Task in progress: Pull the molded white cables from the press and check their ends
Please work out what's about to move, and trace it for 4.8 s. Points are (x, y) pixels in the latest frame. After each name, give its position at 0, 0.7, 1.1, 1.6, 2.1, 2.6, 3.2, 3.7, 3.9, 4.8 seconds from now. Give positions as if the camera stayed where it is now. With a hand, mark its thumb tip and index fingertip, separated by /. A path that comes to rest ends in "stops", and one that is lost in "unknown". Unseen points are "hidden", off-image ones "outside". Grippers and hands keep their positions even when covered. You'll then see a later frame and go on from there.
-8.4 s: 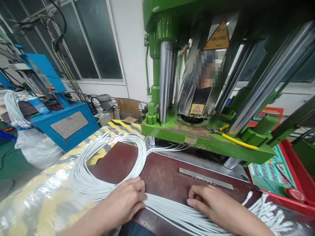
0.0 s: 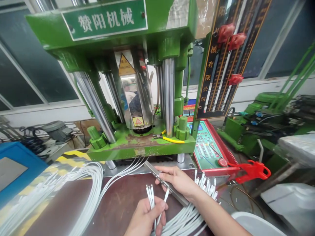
left hand: (165, 201)/(168, 209) (167, 203)/(167, 211) (162, 198)/(161, 203) (164, 203)/(161, 214) (164, 200)/(162, 212) (158, 198)/(158, 212) (158, 199)/(156, 211) (158, 201)/(155, 211) (158, 202)/(155, 211) (151, 199)/(157, 203)
right hand: (160, 174)/(154, 167) (156, 178)/(150, 171) (159, 178)/(152, 172) (158, 180)/(151, 174) (157, 181)/(150, 174) (158, 181)/(151, 175) (158, 182)/(151, 176) (158, 183)/(150, 177) (158, 183)/(150, 176) (158, 193)/(151, 178)

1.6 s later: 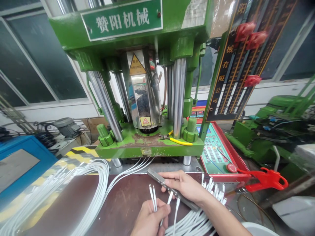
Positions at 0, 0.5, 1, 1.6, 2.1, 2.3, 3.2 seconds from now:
left hand: (169, 205)/(166, 216) (170, 202)/(168, 214) (164, 200)/(163, 213) (164, 201)/(161, 212) (164, 202)/(161, 212) (163, 203)/(160, 213) (157, 200)/(162, 204)
right hand: (164, 181)/(157, 175) (164, 183)/(156, 174) (165, 182)/(157, 175) (164, 183)/(157, 176) (164, 184)/(156, 177) (164, 185)/(156, 177) (165, 194)/(157, 179)

